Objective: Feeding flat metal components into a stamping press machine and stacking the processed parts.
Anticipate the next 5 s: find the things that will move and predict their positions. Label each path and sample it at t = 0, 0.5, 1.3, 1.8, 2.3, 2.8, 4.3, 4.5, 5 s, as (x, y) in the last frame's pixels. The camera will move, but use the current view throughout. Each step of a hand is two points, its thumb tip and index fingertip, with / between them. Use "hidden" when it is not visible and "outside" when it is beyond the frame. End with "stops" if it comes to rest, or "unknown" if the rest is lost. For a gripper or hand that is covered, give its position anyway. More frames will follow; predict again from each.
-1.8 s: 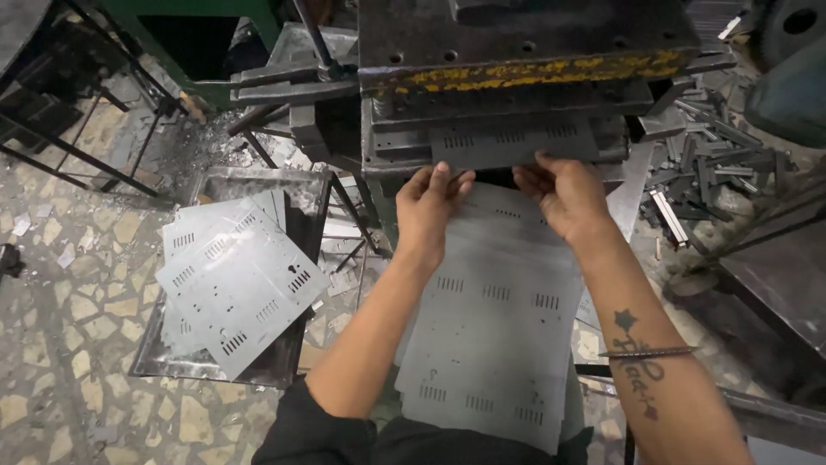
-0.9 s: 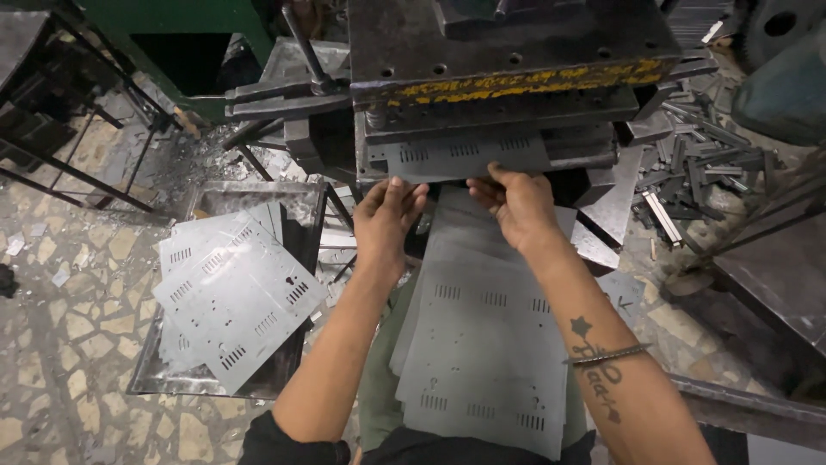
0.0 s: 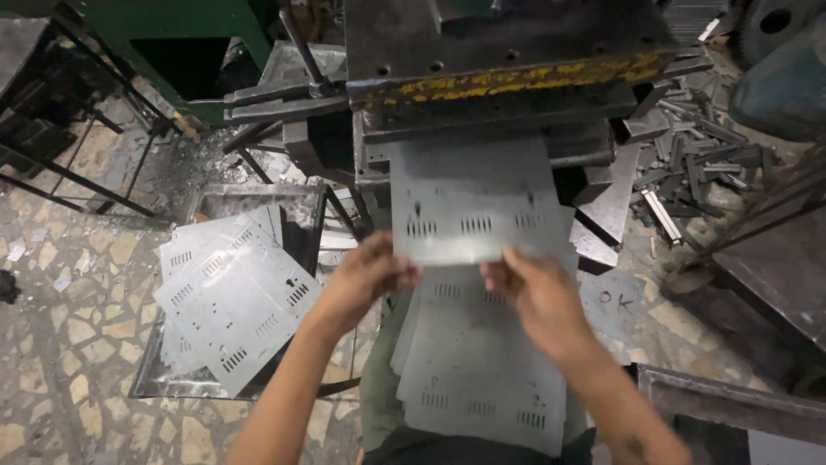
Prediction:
slotted grey metal sheet: (472, 198) (480, 358) (480, 358) (480, 358) (480, 358) (480, 358) (480, 358) (480, 358) hidden
slotted grey metal sheet: (241, 301) (241, 301) (225, 316) (271, 255) (498, 199) (508, 157) (472, 167) (479, 171) (486, 366)
left hand: (406, 260)/(410, 242) (386, 367)/(387, 370) (189, 392)/(209, 389) (219, 358)/(228, 343) (426, 245)/(430, 245) (437, 184)/(451, 186) (397, 182)/(408, 185) (403, 185)/(409, 189) (389, 360)/(388, 364)
right hand: (507, 245)/(493, 256) (536, 439)/(514, 448) (520, 365)/(500, 372) (504, 357)/(482, 366) (527, 239)/(519, 248) (526, 165)/(526, 172) (490, 170)/(490, 177) (498, 182)/(501, 193) (553, 402)/(531, 407)

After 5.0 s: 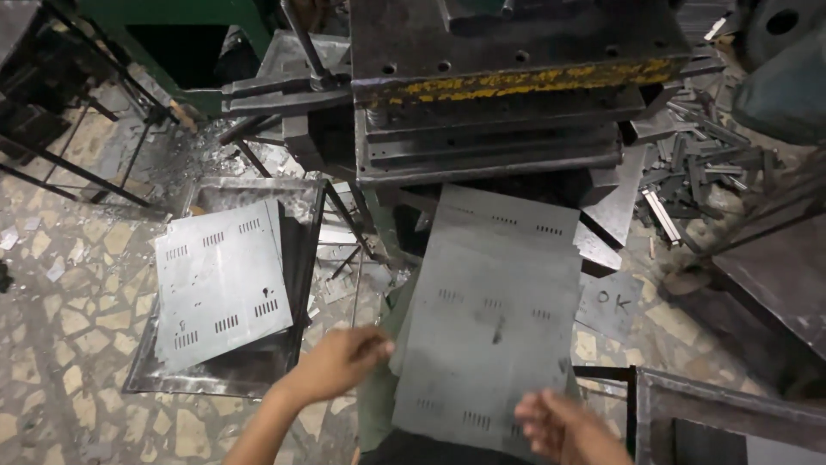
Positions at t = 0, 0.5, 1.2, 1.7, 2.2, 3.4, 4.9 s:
slotted grey metal sheet: (219, 282) (219, 282) (188, 266) (444, 217) (511, 149) (475, 153) (488, 219)
left hand: (387, 351)/(386, 356) (199, 336)/(158, 338) (103, 366)/(102, 366) (359, 289)/(360, 287) (435, 177)/(435, 175) (392, 182)/(397, 178) (415, 306)/(412, 302)
right hand: (551, 394)/(528, 400) (539, 342)/(520, 348) (513, 339)/(492, 347) (481, 324)/(462, 304) (545, 161)/(540, 166) (506, 158)/(509, 165) (532, 307)/(517, 313)

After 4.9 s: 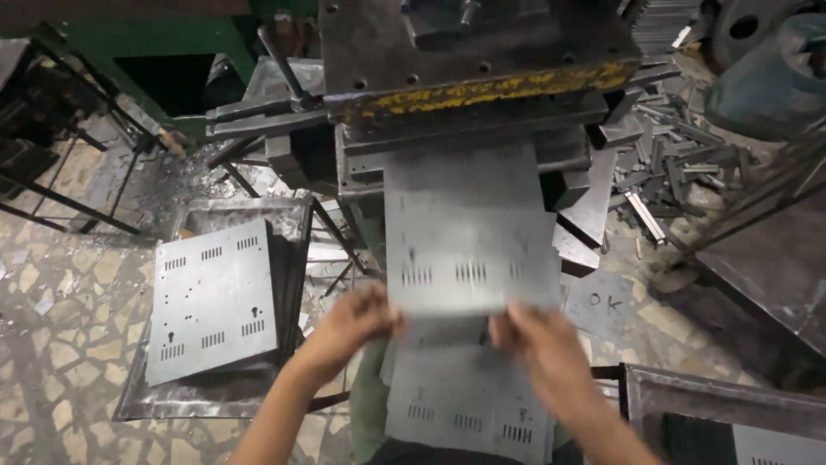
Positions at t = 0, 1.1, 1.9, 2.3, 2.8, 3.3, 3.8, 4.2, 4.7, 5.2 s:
slotted grey metal sheet: (467, 223) (471, 366) stops
slotted grey metal sheet: (212, 297) (212, 297) (214, 294) (341, 264) (481, 172) (476, 153) (449, 162) (446, 162) (448, 169) (456, 228)
left hand: (397, 313)/(395, 309) (131, 410)/(135, 407) (151, 372)/(166, 365) (271, 349)/(278, 329) (412, 215)/(411, 212) (403, 182)/(410, 186) (373, 191)/(380, 193) (372, 192)/(379, 194) (373, 190)/(380, 192) (385, 322)/(380, 328)
right hand: (512, 308)/(498, 314) (524, 343)/(509, 350) (513, 344)/(494, 350) (464, 382)/(454, 367) (507, 193)/(500, 203) (496, 158)/(496, 167) (464, 170)/(467, 178) (464, 171)/(471, 179) (466, 169)/(471, 175) (492, 304)/(469, 319)

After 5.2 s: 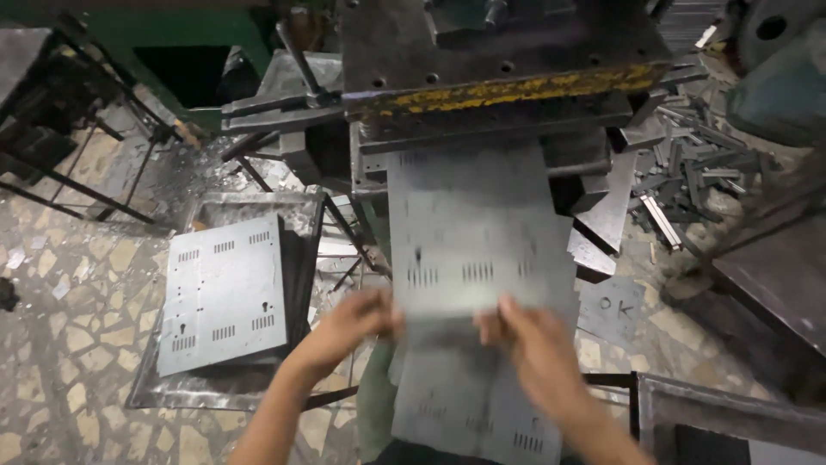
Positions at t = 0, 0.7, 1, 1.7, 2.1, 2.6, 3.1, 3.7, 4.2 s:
slotted grey metal sheet: (472, 226) (488, 362) (491, 373) hidden hidden hidden hidden hidden hidden
bunch of slotted metal sheets: hidden (490, 369) (495, 380) (495, 393) (525, 362) (536, 371) (502, 353) (566, 333) outside
left hand: (398, 316)/(392, 322) (448, 310)/(421, 281) (433, 303)/(421, 286) (431, 328)/(420, 314) (438, 337)/(401, 306) (463, 367)/(454, 300) (417, 343)/(427, 327) (466, 328)/(453, 318) outside
right hand: (507, 304)/(482, 318) (605, 357)/(584, 347) (605, 361)/(600, 347) (593, 373)/(619, 339) (606, 377)/(617, 367) (591, 383)/(642, 320) (600, 367)/(594, 354) (631, 379)/(635, 374) outside

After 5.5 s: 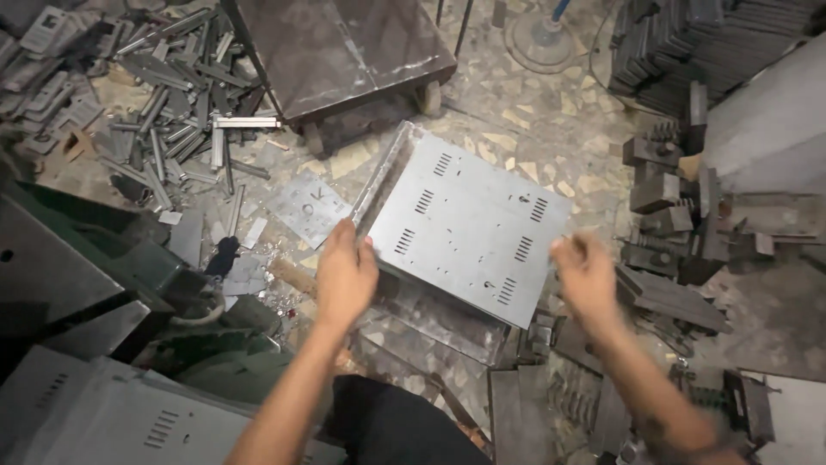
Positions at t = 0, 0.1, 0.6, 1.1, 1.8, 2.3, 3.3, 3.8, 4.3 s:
bunch of slotted metal sheets: (467, 226) (473, 221) (466, 233) (474, 231) (391, 311) stops
bunch of slotted metal sheets: hidden hidden hidden hidden hidden outside (248, 408) outside outside
left hand: (365, 242)/(353, 225) (372, 231)/(364, 223) (372, 254)/(363, 237) (486, 293)/(504, 302) (253, 357)/(270, 339) outside outside outside outside
right hand: (551, 245)/(574, 236) (538, 265)/(543, 255) (527, 269)/(532, 260) (526, 181)/(536, 190) (398, 259)/(397, 235) (144, 398)/(131, 379) (240, 255)/(218, 255) (194, 369)/(173, 339) outside

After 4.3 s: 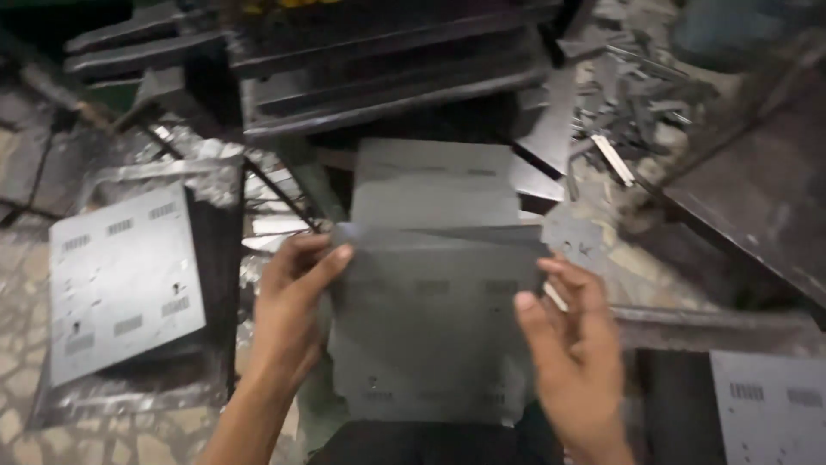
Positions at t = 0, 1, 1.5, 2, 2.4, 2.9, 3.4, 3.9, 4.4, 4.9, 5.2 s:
bunch of slotted metal sheets: (439, 320) (438, 345) (439, 351) (436, 398) (455, 273) (456, 261) (433, 241) (548, 299) outside outside outside
left hand: (341, 257)/(336, 244) (352, 316)/(321, 262) (364, 331)/(317, 272) (333, 390)/(331, 341) (315, 291)/(304, 258) (398, 280)/(367, 167) (353, 264)/(345, 249) (446, 291)/(442, 287) outside outside/(704, 456) outside
right hand: (525, 310)/(540, 270) (504, 350)/(532, 317) (508, 359)/(533, 326) (546, 408)/(579, 332) (586, 302)/(597, 270) (530, 283)/(592, 176) (541, 271)/(545, 249) (633, 296)/(637, 302) outside outside outside

